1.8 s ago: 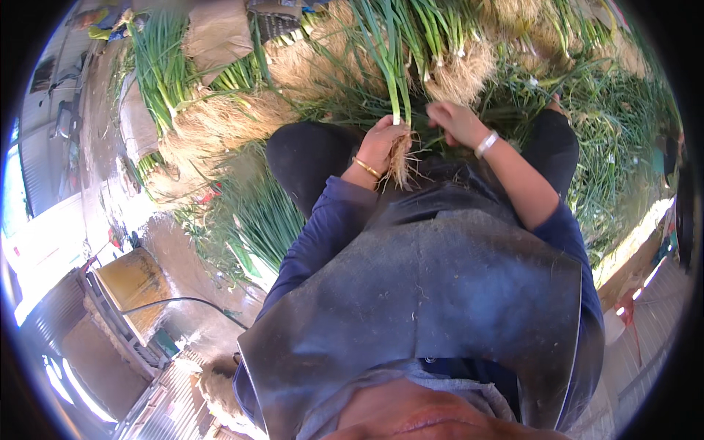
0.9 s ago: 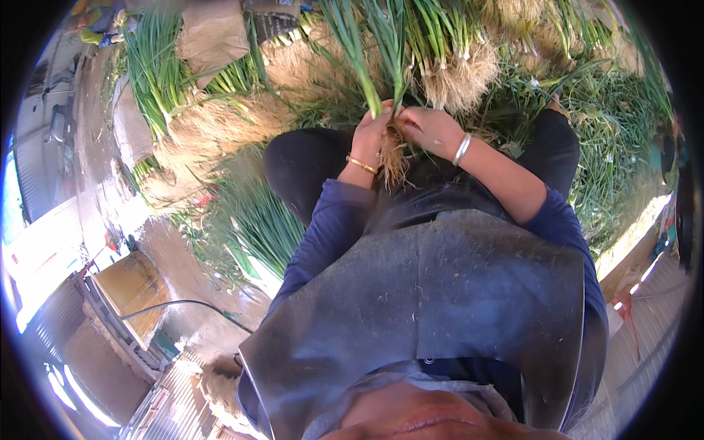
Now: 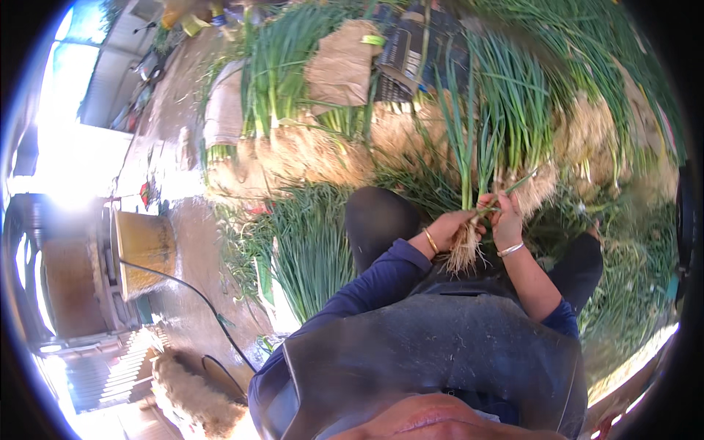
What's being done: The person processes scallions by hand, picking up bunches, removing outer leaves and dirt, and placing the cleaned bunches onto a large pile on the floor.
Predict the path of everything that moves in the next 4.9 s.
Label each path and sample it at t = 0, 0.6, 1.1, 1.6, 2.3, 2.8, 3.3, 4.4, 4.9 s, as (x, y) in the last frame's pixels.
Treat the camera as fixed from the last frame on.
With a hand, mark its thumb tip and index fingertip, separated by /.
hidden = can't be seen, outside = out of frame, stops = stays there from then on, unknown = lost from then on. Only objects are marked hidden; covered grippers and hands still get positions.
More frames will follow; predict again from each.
bunch of scallions: (473, 181) (446, 170) (462, 178) (456, 185) (461, 185) (469, 189) (463, 190) (468, 190) (449, 177)
left hand: (472, 213)/(479, 221) (455, 198)/(468, 190) (460, 205)/(466, 201) (463, 208)/(461, 202) (465, 208)/(473, 209) (471, 219)/(475, 209) (468, 220)/(469, 210) (465, 209)/(473, 212) (462, 206)/(470, 205)
right hand: (498, 197)/(494, 196) (503, 236)/(505, 230) (468, 207)/(479, 200) (481, 223)/(486, 233) (468, 211)/(469, 211) (488, 202)/(492, 192) (500, 229)/(503, 229) (483, 225)/(488, 215) (502, 187)/(511, 183)

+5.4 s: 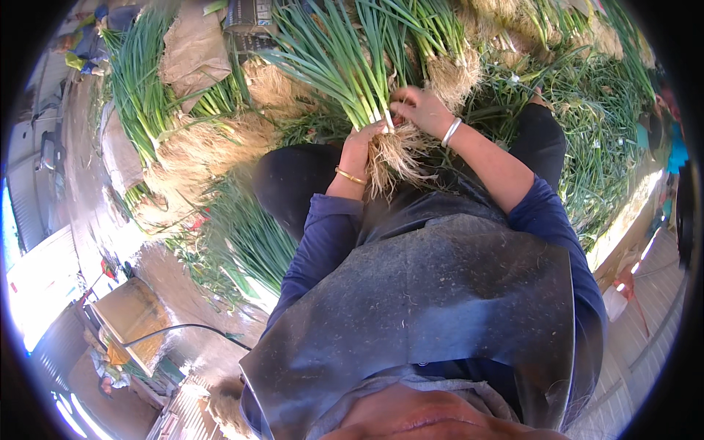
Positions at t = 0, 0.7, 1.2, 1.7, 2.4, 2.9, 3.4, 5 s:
left hand: (377, 124)/(390, 119) (380, 130)/(390, 128) (368, 124)/(379, 124) (359, 124)/(378, 120) (359, 126)/(371, 122) (360, 123)/(378, 120) (363, 128)/(382, 127) (385, 130)/(393, 131)
right hand: (398, 108)/(400, 103) (392, 93)/(390, 89) (415, 137)/(410, 121) (410, 111)/(407, 113) (377, 125)/(388, 131) (393, 114)/(390, 115) (379, 64)/(369, 61) (389, 102)/(397, 108)

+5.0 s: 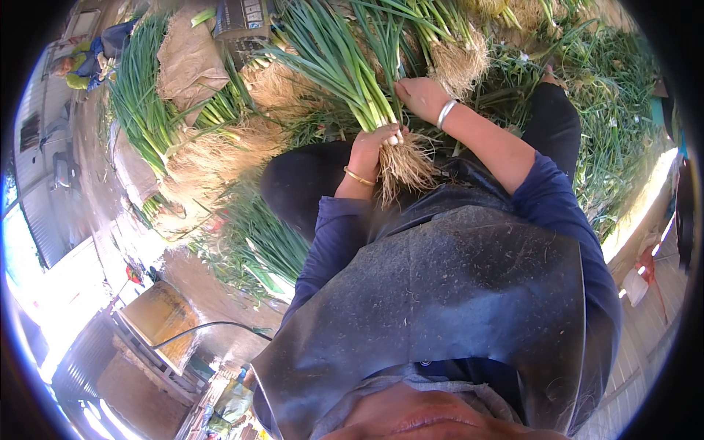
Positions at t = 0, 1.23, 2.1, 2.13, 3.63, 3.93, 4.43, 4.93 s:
bunch of scallions: (366, 99) (371, 106) (362, 104) (364, 104) (350, 104) (352, 99) (355, 98) (358, 95)
left hand: (385, 126)/(393, 125) (395, 134)/(400, 138) (384, 127)/(391, 118) (388, 128)/(395, 118) (371, 122)/(381, 113) (371, 121)/(387, 112) (355, 121)/(386, 111) (375, 119)/(388, 111)
right hand: (386, 96)/(396, 100) (412, 95)/(417, 110) (412, 94)/(421, 93) (401, 106)/(411, 105) (389, 80)/(390, 78) (384, 56)/(383, 52) (392, 125)/(398, 134) (427, 51)/(439, 44)

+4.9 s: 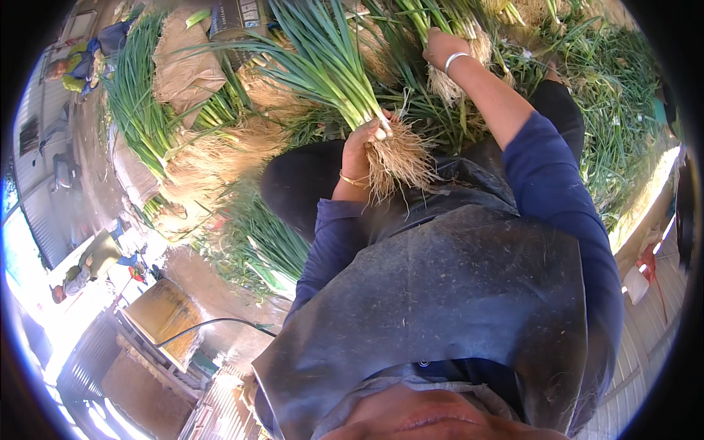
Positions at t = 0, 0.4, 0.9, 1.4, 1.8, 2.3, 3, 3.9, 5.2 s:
left hand: (372, 121)/(386, 113) (384, 124)/(395, 117) (368, 121)/(392, 112) (343, 127)/(363, 125) (352, 123)/(380, 115) (381, 129)/(397, 123) (362, 130)/(398, 115) (372, 119)/(389, 112) (375, 123)/(397, 111)
right hand: (425, 48)/(437, 40) (390, 89)/(404, 92) (450, 88)/(448, 95) (389, 86)/(397, 101) (403, 72)/(397, 77) (416, 76)/(421, 83) (418, 123)/(410, 123) (402, 110)/(404, 109) (427, 66)/(441, 62)

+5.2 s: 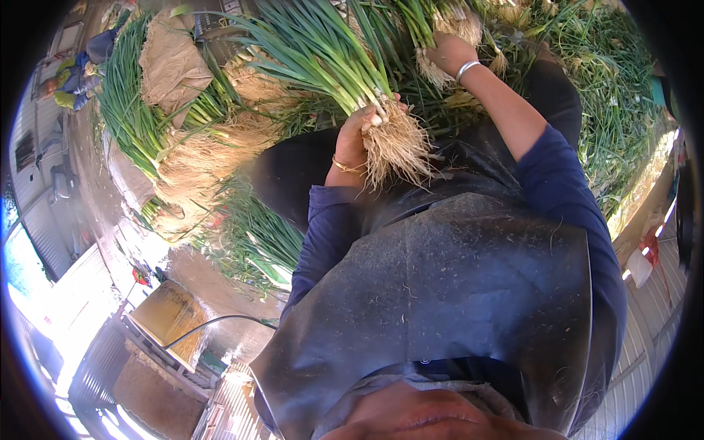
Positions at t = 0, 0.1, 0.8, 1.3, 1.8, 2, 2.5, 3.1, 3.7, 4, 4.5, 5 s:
bunch of scallions: (356, 81) (358, 84) (363, 81) (357, 80) (362, 78) (350, 78) (355, 78) (354, 77) (369, 89) (375, 85) (366, 87) (364, 83)
left hand: (370, 106)/(394, 93) (373, 104)/(397, 95) (370, 107)/(394, 100) (362, 106)/(392, 92) (362, 105)/(393, 93) (339, 114)/(372, 95) (345, 110)/(381, 95) (350, 107)/(383, 88) (384, 115)/(394, 114) (389, 113)/(398, 113) (381, 113)/(394, 117) (375, 113)/(392, 106)
right hand: (425, 49)/(439, 45) (408, 66)/(423, 74) (402, 69)/(403, 76) (421, 53)/(433, 53) (409, 54)/(411, 60) (397, 57)/(401, 65) (427, 45)/(419, 50) (457, 112)/(456, 112) (406, 65)/(417, 67) (398, 61)/(411, 60) (390, 88)/(397, 85) (384, 82)/(396, 87)

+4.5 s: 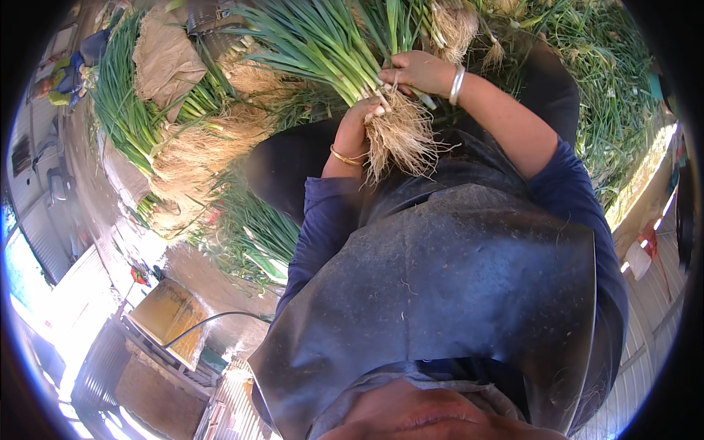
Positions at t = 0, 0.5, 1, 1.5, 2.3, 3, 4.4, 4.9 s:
bunch of scallions: (359, 75) (357, 71) (346, 64) (338, 65) (347, 66) (350, 66) (340, 57) (353, 64)
left hand: (375, 100)/(387, 105) (368, 101)/(386, 94) (330, 101)/(361, 81) (313, 108)/(361, 75) (349, 99)/(374, 88) (348, 101)/(373, 77) (327, 101)/(363, 75) (353, 100)/(373, 90)
right hand: (383, 76)/(390, 73) (377, 69)/(390, 75) (438, 88)/(444, 103) (369, 75)/(360, 59) (384, 81)/(393, 80) (404, 109)/(408, 104) (448, 114)/(444, 101) (395, 63)/(406, 60)

